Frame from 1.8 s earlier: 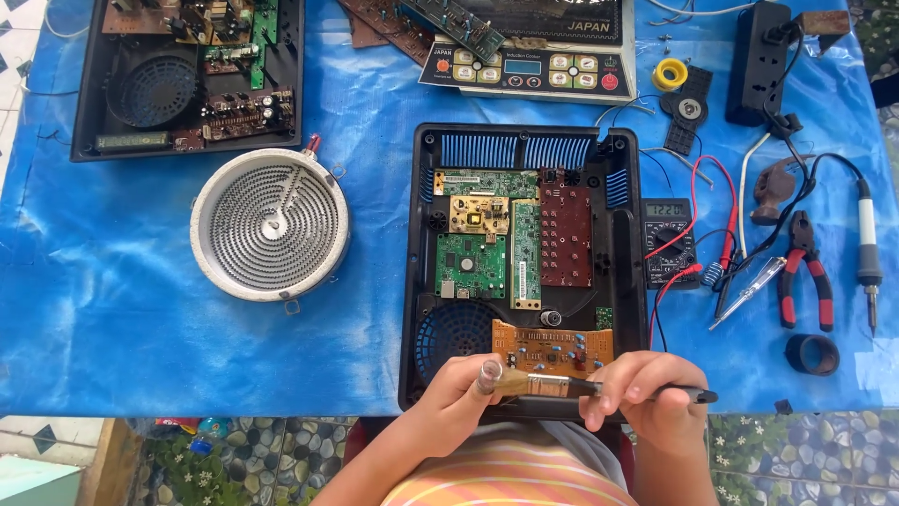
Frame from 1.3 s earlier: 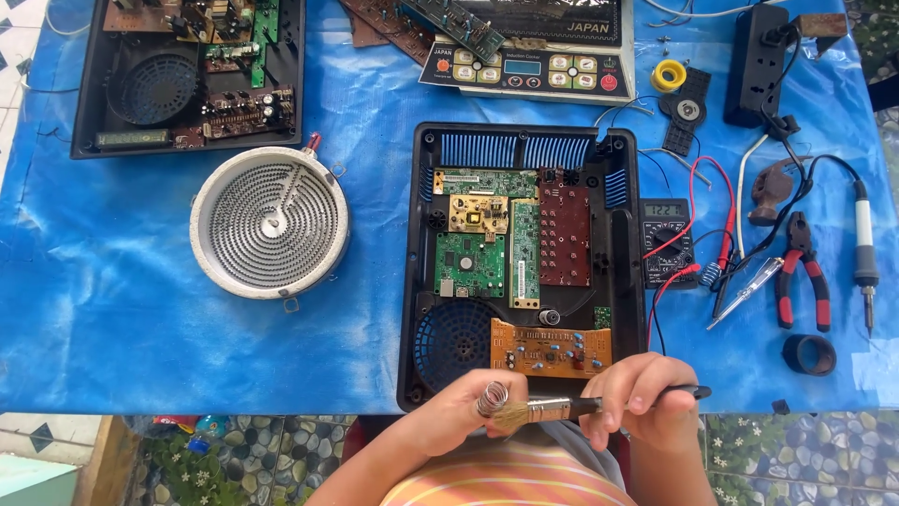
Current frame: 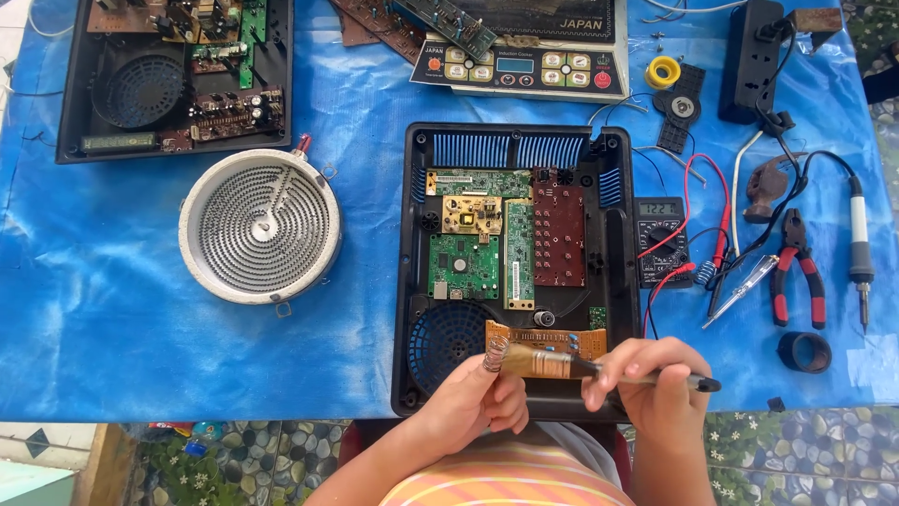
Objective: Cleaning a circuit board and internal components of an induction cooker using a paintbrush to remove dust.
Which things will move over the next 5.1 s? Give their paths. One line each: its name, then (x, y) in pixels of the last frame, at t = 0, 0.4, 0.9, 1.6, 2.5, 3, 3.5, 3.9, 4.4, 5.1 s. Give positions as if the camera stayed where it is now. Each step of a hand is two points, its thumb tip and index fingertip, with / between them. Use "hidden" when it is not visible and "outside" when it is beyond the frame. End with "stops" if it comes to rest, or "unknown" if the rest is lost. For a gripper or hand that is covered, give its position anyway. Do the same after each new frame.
black-handled paintbrush: (607, 371) (621, 381) (594, 363) (608, 369) (615, 360) (606, 370) (612, 360) (612, 356) (615, 354) (596, 380)
small metal coil spring: (496, 354) (490, 349) (491, 349) (498, 353) (499, 345) (494, 343) (486, 345) hidden hidden (488, 338)
left hand: (495, 350)/(494, 394) (492, 351)/(494, 379) (487, 355)/(483, 367) (489, 359)/(490, 365) (492, 346)/(488, 358) (491, 349)/(495, 327) (484, 351)/(501, 333) (486, 347)/(505, 322) stops
right hand: (683, 374)/(638, 374) (716, 384)/(663, 391) (667, 370)/(622, 374) (688, 364)/(649, 379) (692, 366)/(656, 358) (686, 368)/(647, 368) (689, 365)/(646, 363) (683, 361)/(644, 359) (690, 361)/(647, 359) (675, 388)/(626, 390)

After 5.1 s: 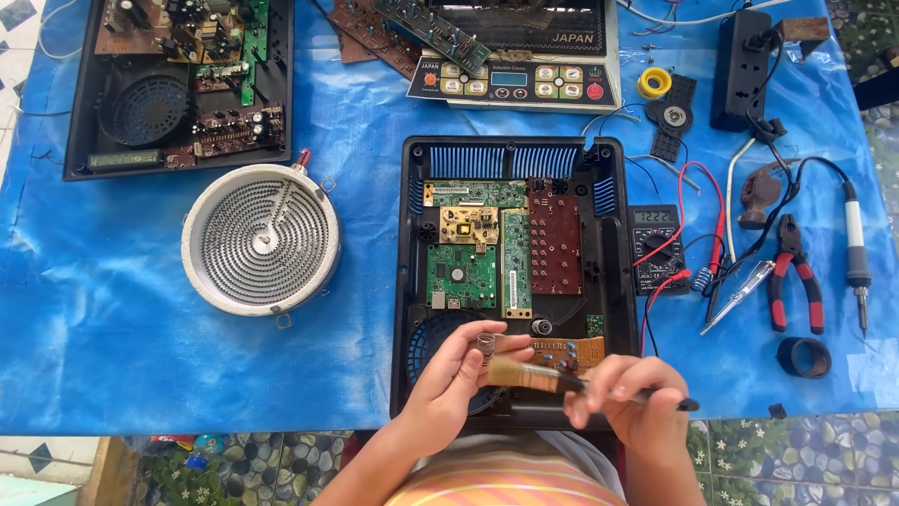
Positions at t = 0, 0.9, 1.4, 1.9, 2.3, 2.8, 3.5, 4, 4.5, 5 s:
black-handled paintbrush: (591, 387) (589, 386) (599, 377) (594, 366) (584, 374) (579, 382) (570, 354) (570, 290) (575, 275) (574, 273)
small metal coil spring: (485, 346) (490, 352) (488, 351) (484, 347) (477, 346) (476, 341) (470, 324) (483, 254) (484, 240) (483, 231)
left hand: (479, 351)/(503, 329) (485, 363)/(510, 340) (485, 360)/(501, 338) (484, 359)/(494, 334) (481, 358)/(489, 336) (480, 353)/(488, 331) (474, 339)/(480, 316) (481, 262)/(496, 245) (482, 251)/(497, 232) (482, 246)/(489, 223)
right hand: (669, 394)/(622, 397) (663, 390)/(618, 385) (673, 381)/(627, 378) (656, 369)/(612, 372) (623, 377)/(588, 388) (604, 396)/(575, 403) (606, 363)/(575, 373) (627, 304)/(577, 305) (646, 272)/(588, 284) (630, 278)/(577, 294)

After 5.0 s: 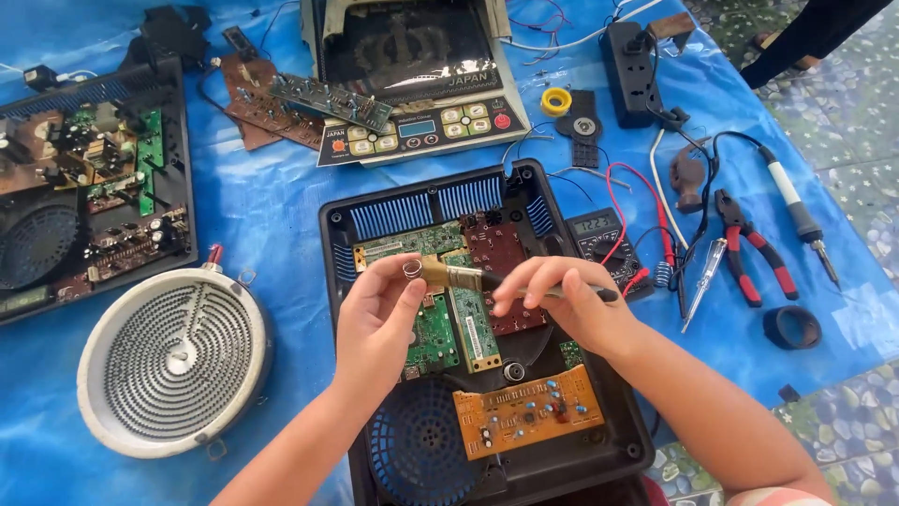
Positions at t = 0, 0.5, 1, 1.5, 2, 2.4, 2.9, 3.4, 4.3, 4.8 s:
black-handled paintbrush: (518, 285) (517, 302) (512, 307) (519, 304) (537, 296) (552, 286) (545, 290) (543, 294) (549, 290) (543, 294)
small metal coil spring: (412, 268) (421, 277) (421, 277) (426, 281) (439, 288) (434, 293) (439, 284) stops
left hand: (415, 285)/(417, 259) (414, 285)/(429, 262) (414, 284)/(432, 259) (426, 292)/(438, 269) (442, 305)/(440, 281) (447, 312)/(446, 275) (432, 294)/(442, 259) (442, 308)/(443, 271) stops
right hand: (576, 272)/(530, 308) (574, 340)/(526, 331) (577, 335)/(523, 329) (567, 312)/(536, 322) (600, 286)/(560, 307) (628, 257)/(577, 274) (623, 278)/(566, 281) (625, 278)/(569, 283) (632, 270)/(571, 289) (632, 278)/(563, 298)

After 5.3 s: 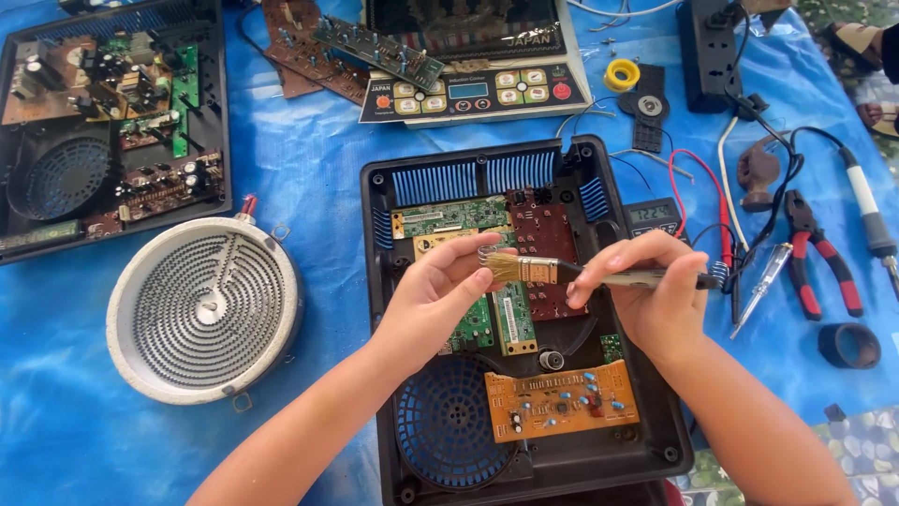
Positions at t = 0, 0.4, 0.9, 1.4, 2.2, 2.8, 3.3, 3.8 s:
black-handled paintbrush: (603, 274) (602, 282) (590, 287) (607, 278) (604, 278) (590, 295) (593, 276) (598, 277)
left hand: (487, 270)/(497, 233) (491, 278)/(493, 253) (495, 276)/(483, 245) (492, 274)/(496, 243) (485, 266)/(488, 240) (473, 260)/(485, 231) stops
right hand: (707, 267)/(617, 272) (702, 284)/(610, 280) (600, 301)/(591, 298) (628, 261)/(613, 270) (629, 272)/(608, 282) (626, 301)/(589, 305) (619, 284)/(592, 282) (630, 292)/(606, 286)

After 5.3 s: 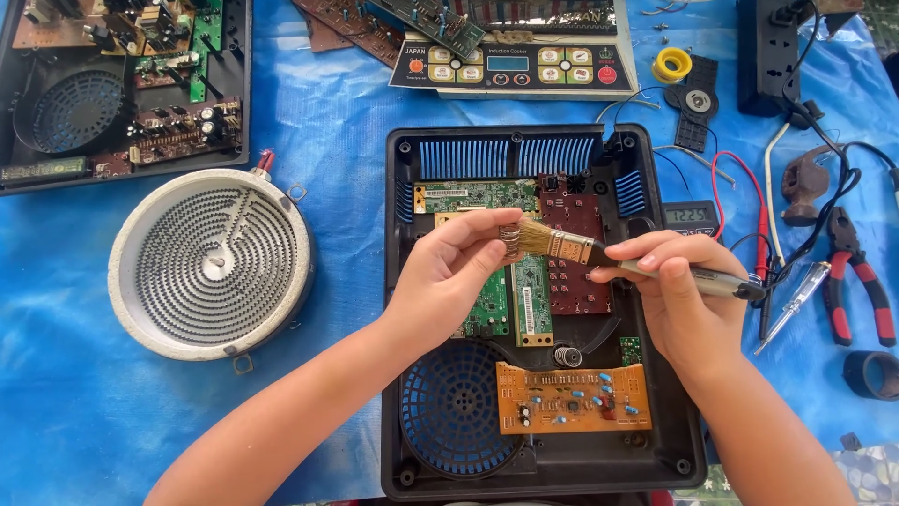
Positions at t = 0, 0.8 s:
small metal coil spring: (508, 240) (499, 257)
left hand: (500, 251)/(518, 215) (515, 275)/(514, 249)
right hand: (675, 266)/(655, 268) (666, 283)/(643, 279)

